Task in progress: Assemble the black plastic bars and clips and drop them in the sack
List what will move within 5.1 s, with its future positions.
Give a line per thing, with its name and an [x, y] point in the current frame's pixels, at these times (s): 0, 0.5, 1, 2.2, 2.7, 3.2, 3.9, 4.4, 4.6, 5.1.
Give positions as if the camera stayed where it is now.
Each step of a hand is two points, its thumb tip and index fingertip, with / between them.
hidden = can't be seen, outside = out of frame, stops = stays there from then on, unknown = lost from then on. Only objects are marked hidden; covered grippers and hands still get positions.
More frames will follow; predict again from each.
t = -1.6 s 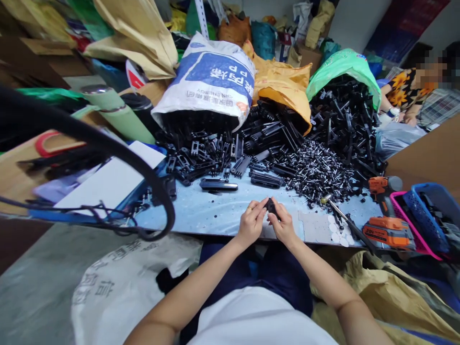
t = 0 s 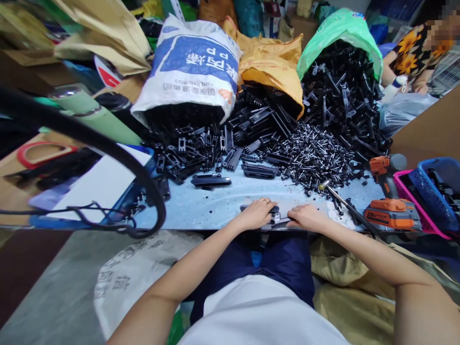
black plastic bar: [259, 209] [256, 212] [264, 206] [268, 207] [268, 207] [266, 210] [274, 209] [267, 296] [262, 294] [260, 214]
forked black plastic arm: [286, 221] [287, 218] [291, 216] [288, 216] [288, 216] [288, 216] [291, 215] [305, 302] [285, 302] [283, 215]
left hand: [269, 213]/[276, 206] [275, 226]/[273, 208] [285, 209]/[282, 200] [247, 202]/[249, 200] [250, 204]/[251, 202] [257, 216]/[249, 215] [273, 221]/[272, 210] [246, 300]/[263, 274] [244, 275]/[257, 276] [253, 208]/[244, 216]
right hand: [286, 224]/[292, 219] [281, 222]/[287, 217] [287, 219]/[294, 215] [290, 205]/[289, 204] [287, 207]/[284, 208] [256, 216]/[250, 203] [279, 224]/[282, 197] [318, 335]/[312, 274] [297, 282]/[292, 272] [262, 230]/[264, 206]

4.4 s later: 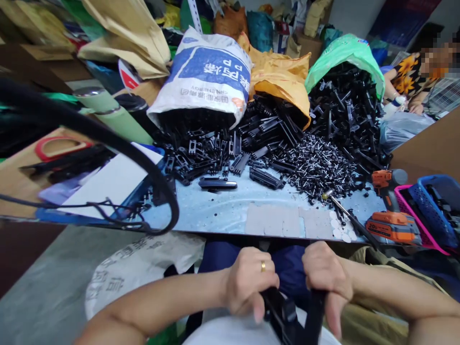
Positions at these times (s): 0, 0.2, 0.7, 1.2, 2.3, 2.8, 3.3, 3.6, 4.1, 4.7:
small hammer with black grip: [350, 218] [350, 218] [350, 218] [350, 218] [328, 210] [354, 217] [358, 221] stops
black plastic bar: [277, 307] [271, 304] [264, 223] [265, 223] [259, 211] [262, 212] [262, 219] [253, 249] [261, 217] [267, 193]
forked black plastic arm: [313, 314] [293, 314] [287, 225] [290, 224] [288, 217] [288, 217] [286, 225] [280, 257] hidden hidden
left hand: [259, 308]/[270, 284] [257, 282]/[264, 286] [258, 216]/[247, 223] [261, 214]/[251, 221] [254, 215]/[263, 209] [261, 215]/[261, 207] [264, 220]/[251, 218] [253, 245]/[243, 243] unknown
right hand: outside/[318, 285] [307, 292]/[297, 283] [265, 239]/[268, 214] [269, 234]/[268, 218] [322, 207]/[318, 207] [349, 210]/[347, 217] [278, 232]/[291, 221] [279, 276]/[294, 253] unknown

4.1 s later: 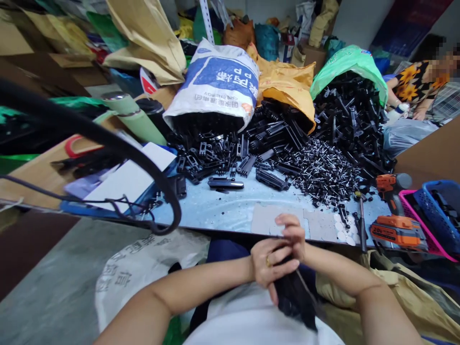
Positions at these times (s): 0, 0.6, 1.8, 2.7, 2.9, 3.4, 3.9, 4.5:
black plastic bar: [267, 214] [273, 192] stops
black plastic bar: hidden [282, 163] [282, 214] [279, 219] [278, 218] [267, 218] stops
black plastic clip: hidden [248, 162] [266, 210] hidden hidden hidden hidden hidden
forked black plastic arm: hidden hidden hidden hidden hidden [322, 174] [298, 229] [299, 229]

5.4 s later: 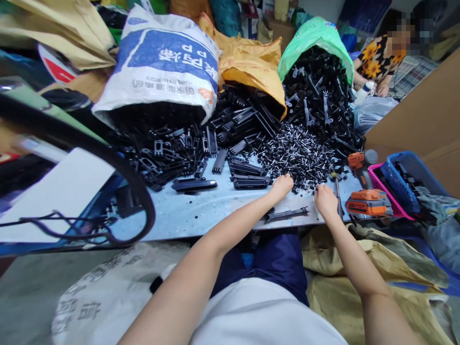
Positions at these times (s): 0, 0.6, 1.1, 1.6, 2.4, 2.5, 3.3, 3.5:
black plastic bar: [264, 212] [264, 212] [264, 212] [256, 210] [254, 209] [255, 209] [256, 212] [256, 218]
left hand: [286, 182]/[288, 184] [235, 203]/[234, 202] [239, 207]/[238, 209] [238, 212]/[242, 208] [237, 212]/[242, 207] [238, 212]/[243, 207] [267, 225]/[264, 205] [265, 222]/[258, 212]
right hand: [316, 192]/[316, 192] [311, 185]/[307, 180] [299, 185]/[301, 187] [286, 205]/[280, 198] [276, 208]/[273, 207] [276, 208]/[272, 207] [277, 216]/[287, 208] [277, 214]/[291, 212]

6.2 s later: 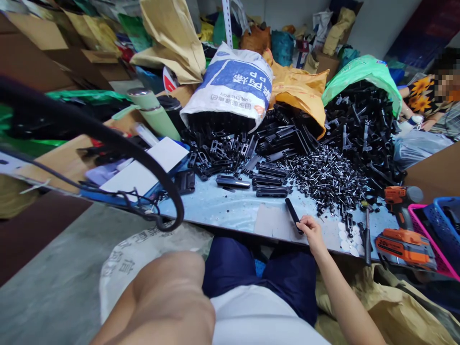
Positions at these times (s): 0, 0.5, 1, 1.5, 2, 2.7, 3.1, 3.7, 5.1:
black plastic bar: [294, 216] [291, 219] [288, 212] [292, 221] [285, 218] [289, 210] [289, 211] [286, 207] [274, 220]
black plastic clip: hidden hidden hidden [258, 200] [270, 210] [274, 209] [281, 207] [283, 201] hidden
right hand: [296, 223]/[301, 229] [295, 228]/[299, 232] [284, 218]/[287, 207] [293, 225]/[294, 216] [281, 209]/[275, 198] [283, 214]/[279, 197] [283, 217]/[280, 197] [281, 214]/[286, 192] [381, 168]/[378, 168]

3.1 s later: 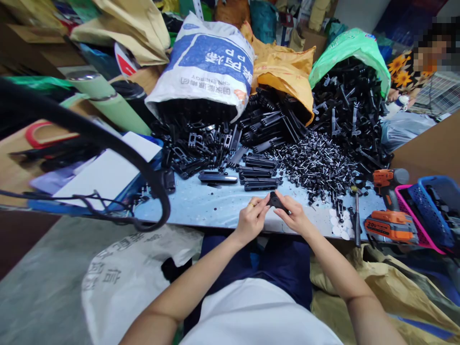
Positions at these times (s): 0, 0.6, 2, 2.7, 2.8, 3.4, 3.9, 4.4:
black plastic bar: [280, 203] [276, 199] [267, 212] [258, 211] [259, 212] [255, 214] [277, 214] [277, 214]
black plastic clip: [271, 200] [272, 194] hidden hidden hidden hidden [264, 226] [264, 226]
left hand: [269, 207]/[274, 194] [265, 197]/[272, 187] [268, 213]/[275, 208] [269, 216]/[271, 209] [273, 217]/[275, 209] [277, 225]/[272, 213] [296, 192]/[298, 191] [290, 189]/[291, 188]
right hand: [274, 209]/[270, 189] [272, 207]/[275, 184] [371, 152]/[369, 151] [287, 230]/[292, 223] [284, 230]/[287, 225] [280, 223]/[284, 219] [294, 226]/[298, 220] [320, 187]/[319, 185]

